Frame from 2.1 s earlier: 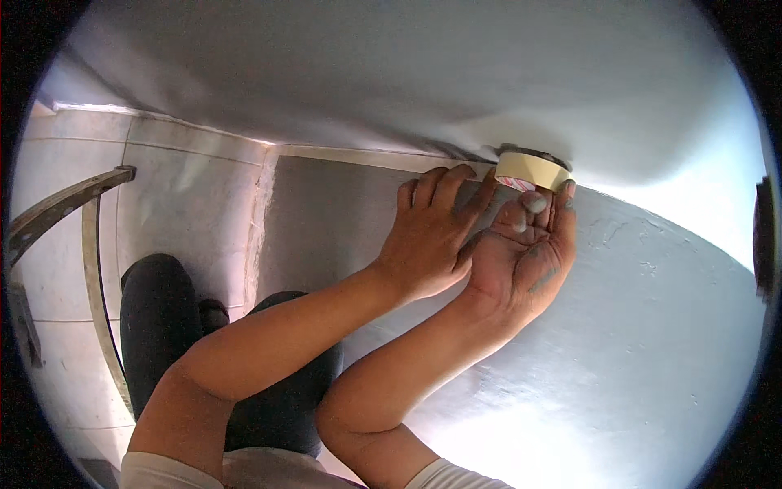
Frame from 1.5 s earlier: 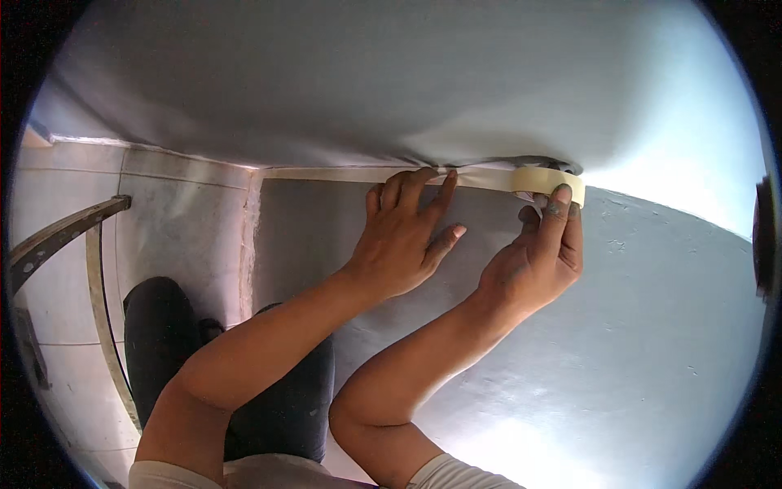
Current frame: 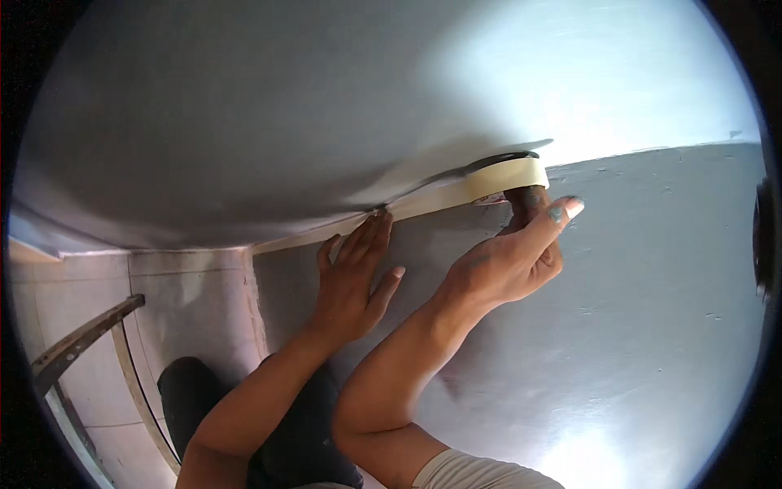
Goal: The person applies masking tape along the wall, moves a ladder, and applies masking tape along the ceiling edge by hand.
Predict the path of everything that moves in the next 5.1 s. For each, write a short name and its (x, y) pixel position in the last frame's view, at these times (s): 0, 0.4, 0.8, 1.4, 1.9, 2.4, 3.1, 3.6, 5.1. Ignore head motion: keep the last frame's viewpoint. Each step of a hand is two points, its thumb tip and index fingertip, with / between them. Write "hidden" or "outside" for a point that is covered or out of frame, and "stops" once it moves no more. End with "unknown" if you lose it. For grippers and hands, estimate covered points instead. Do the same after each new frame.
roll of cream masking tape: (507, 180) (510, 173) (512, 172) (535, 166) (533, 173) (533, 178) (525, 168) (534, 169) (530, 174)
left hand: (400, 273)/(385, 216) (395, 274)/(382, 217) (378, 269)/(372, 214) (387, 274)/(382, 216) (415, 281)/(391, 220) (434, 278)/(398, 214) (453, 271)/(442, 203) (377, 262)/(349, 223) (466, 261)/(465, 200)
right hand: (578, 201)/(512, 188) (524, 168)/(505, 174) (523, 166)/(500, 168) (532, 159)/(529, 164) (538, 167)/(533, 166) (542, 173)/(534, 172) (536, 158)/(533, 159) (544, 162)/(540, 159) (541, 173)/(538, 169)

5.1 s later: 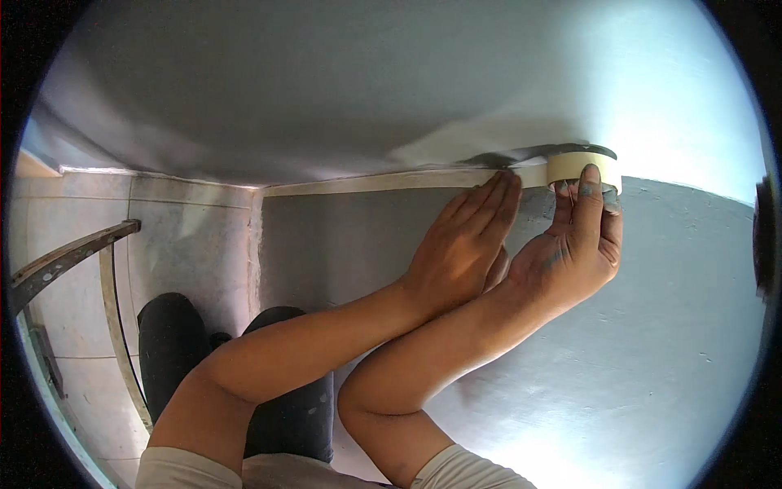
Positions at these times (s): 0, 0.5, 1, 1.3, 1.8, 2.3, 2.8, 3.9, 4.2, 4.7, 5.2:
roll of cream masking tape: (583, 171) (586, 176) (591, 171) (594, 170) (592, 174) (590, 177) (585, 169) (590, 176) (577, 172) (626, 191) (645, 195)
left hand: (495, 243)/(509, 182) (486, 244)/(495, 184) (509, 249)/(513, 181) (504, 252)/(506, 180) (512, 264)/(513, 181) (521, 249)/(515, 181) (511, 246)/(512, 179) (511, 244)/(514, 181) (500, 242)/(528, 188) (502, 226)/(519, 184) (517, 237)/(519, 182)
right hand: (594, 173)/(590, 169) (601, 179)/(595, 178) (595, 172)/(596, 171) (599, 171)/(600, 170) (594, 175)/(596, 174) (586, 180)/(586, 177) (583, 169)/(584, 166) (588, 178)/(588, 175) (595, 168)/(580, 165) (674, 239)/(616, 188) (700, 251)/(645, 191)

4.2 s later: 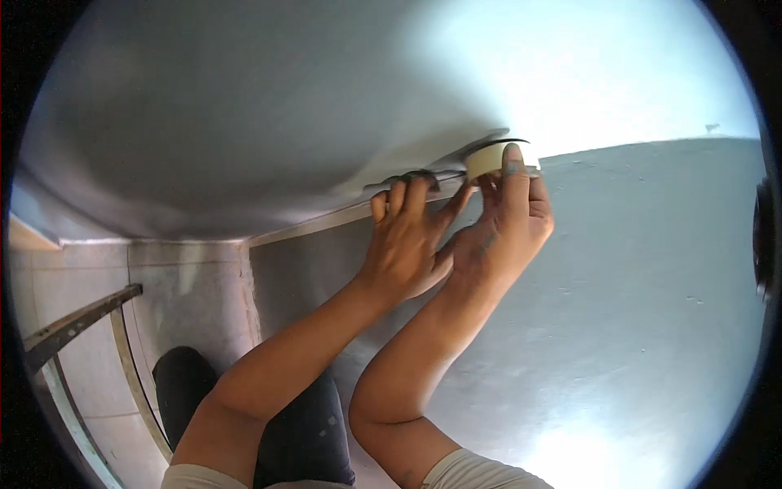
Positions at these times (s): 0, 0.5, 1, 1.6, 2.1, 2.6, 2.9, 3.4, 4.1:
roll of cream masking tape: (502, 160) (551, 161) (576, 159) stops
left hand: (460, 241)/(471, 187) (455, 227)/(463, 185) (470, 233)/(462, 184) (500, 237)/(478, 180) (454, 241)/(439, 191) (349, 238)/(341, 213) (367, 233)/(349, 215) (479, 236)/(488, 176) (483, 221)/(472, 181)
right hand: (516, 151)/(505, 153) (616, 190)/(548, 163) (651, 192)/(583, 156) (654, 197)/(588, 160) (649, 191)/(590, 159) (648, 194)/(597, 160) (656, 196)/(595, 155) (662, 202)/(595, 157) (664, 202)/(594, 157)

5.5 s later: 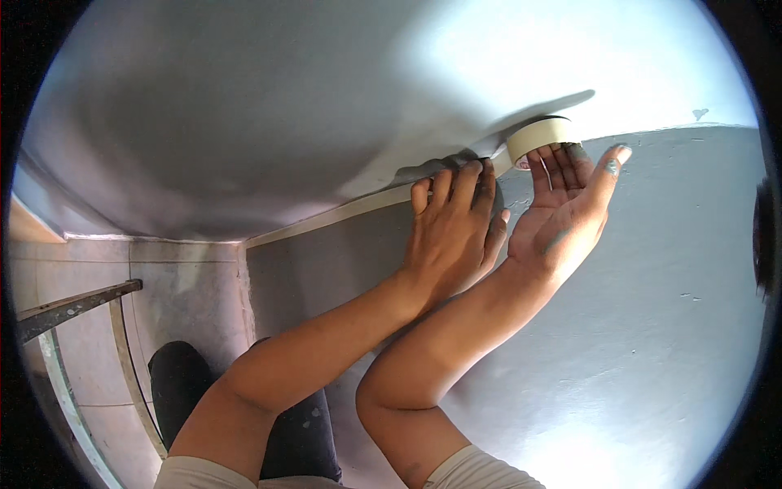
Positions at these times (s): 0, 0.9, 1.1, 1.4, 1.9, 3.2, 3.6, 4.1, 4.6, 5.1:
roll of cream masking tape: (542, 141) (419, 136) (419, 136) (419, 136) (429, 130) (496, 102) (531, 105) (262, 275) hidden hidden
left hand: (499, 217)/(484, 167) (491, 213)/(482, 179) (490, 212)/(478, 181) (489, 205)/(490, 174) (462, 180)/(478, 157) (481, 148)/(480, 143) (492, 156)/(507, 152) (299, 227)/(313, 224) (212, 291)/(214, 279) (192, 317)/(198, 295)
right hand: (638, 177)/(563, 141) (547, 187)/(550, 195) (491, 225)/(498, 221) (420, 306)/(434, 294) (448, 252)/(458, 243) (472, 133)/(487, 144) (481, 140)/(482, 142) (475, 158)/(514, 167) (279, 271)/(324, 254) (238, 268)/(260, 242)

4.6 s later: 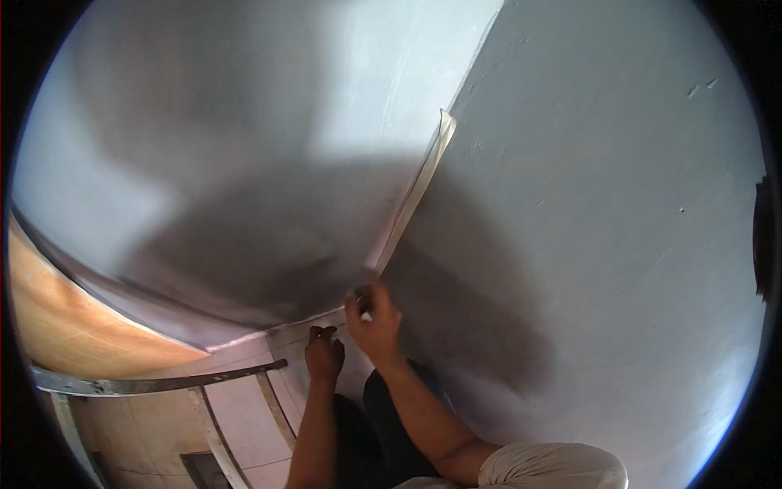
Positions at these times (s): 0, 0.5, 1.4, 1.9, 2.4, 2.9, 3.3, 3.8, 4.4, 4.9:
left hand: (333, 338)/(331, 329) (335, 371)/(334, 352) (443, 200)/(417, 180) (472, 189)/(437, 165) (476, 186)/(440, 163) (491, 181)/(443, 154) (494, 184)/(440, 152) (518, 137)/(460, 119) (516, 141)/(460, 126) (463, 126)/(454, 123)
right hand: (351, 294)/(374, 267) (335, 308)/(343, 283) (466, 101)/(472, 91) (468, 105)/(471, 95) (469, 108)/(474, 102) (468, 107)/(475, 96) (466, 110)/(473, 96) (551, 106)/(594, 100) (508, 276)/(543, 267) (487, 259)/(513, 255)

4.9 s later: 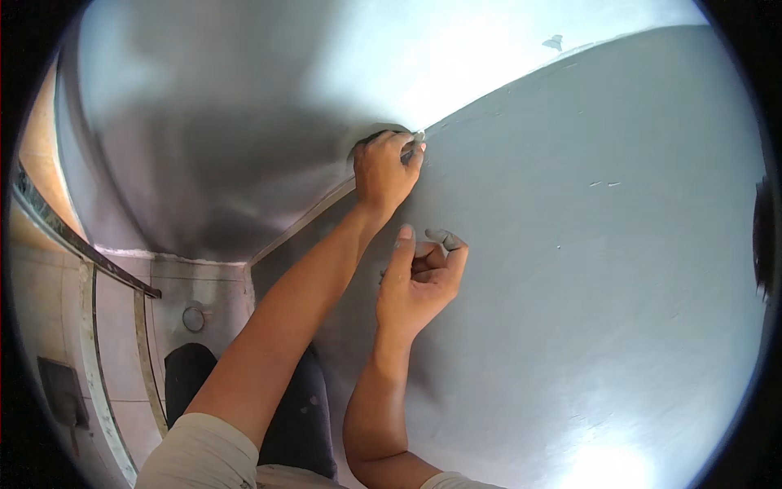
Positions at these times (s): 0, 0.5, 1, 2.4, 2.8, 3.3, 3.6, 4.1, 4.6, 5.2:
left hand: (418, 146)/(412, 141) (418, 140)/(412, 139) (416, 141)/(409, 138) (409, 155)/(417, 136) (408, 155)/(415, 134) (380, 183)/(388, 160) (378, 183)/(384, 160) (401, 191)/(404, 154) (405, 191)/(406, 155) (410, 198)/(411, 165)
right hand: (406, 229)/(425, 234) (380, 227)/(396, 231) (355, 228)/(373, 230) (409, 192)/(417, 199) (404, 198)/(415, 204) (410, 140)/(418, 147) (418, 144)/(422, 154) (422, 144)/(422, 156) stops

